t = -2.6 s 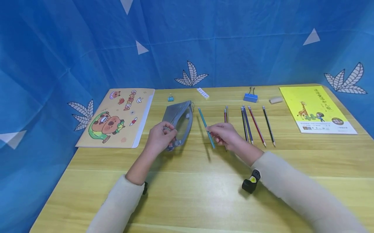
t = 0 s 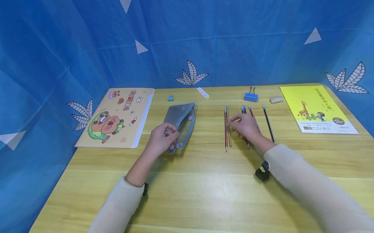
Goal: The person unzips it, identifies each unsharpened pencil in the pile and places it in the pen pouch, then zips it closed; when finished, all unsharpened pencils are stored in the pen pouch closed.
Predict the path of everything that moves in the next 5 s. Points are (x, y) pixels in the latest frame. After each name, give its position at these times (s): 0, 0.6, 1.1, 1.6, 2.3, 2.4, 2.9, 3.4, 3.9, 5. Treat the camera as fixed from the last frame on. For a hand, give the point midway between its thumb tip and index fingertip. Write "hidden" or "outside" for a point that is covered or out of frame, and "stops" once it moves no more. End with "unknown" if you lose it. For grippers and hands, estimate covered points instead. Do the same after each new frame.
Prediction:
yellow unsharpened pencil: (229, 126) (232, 127) (233, 129) (225, 124) (195, 131) (192, 130) (187, 131) (184, 132) hidden hidden
right hand: (230, 123) (232, 126) (232, 128) (225, 122) (196, 131) (194, 130) (189, 127) (186, 127) (187, 130) (201, 127)

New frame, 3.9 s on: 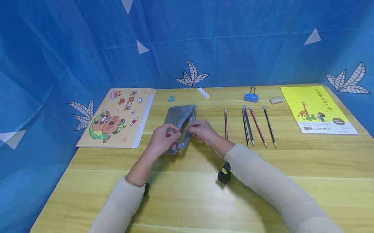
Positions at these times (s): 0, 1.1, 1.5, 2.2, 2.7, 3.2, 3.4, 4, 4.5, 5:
gray mesh pen pouch: (179, 127) (180, 127) (180, 127) (190, 130) (190, 130) (188, 127) (184, 127) (179, 129) stops
left hand: (181, 133) (178, 132) (176, 132) (175, 133) (171, 126) (173, 122) (188, 127) (208, 134) (205, 134) (203, 136)
right hand: (188, 130) (202, 127) (202, 120) (214, 111) (217, 126) (215, 125) (213, 126) (210, 128) (210, 130) (212, 133)

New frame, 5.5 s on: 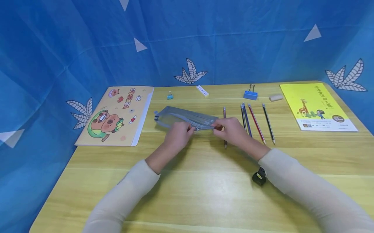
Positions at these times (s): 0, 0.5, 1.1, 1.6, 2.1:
left hand: (192, 132) (173, 129) (158, 128) (155, 127) unknown
right hand: (214, 128) (220, 126) (224, 124) (224, 123) unknown

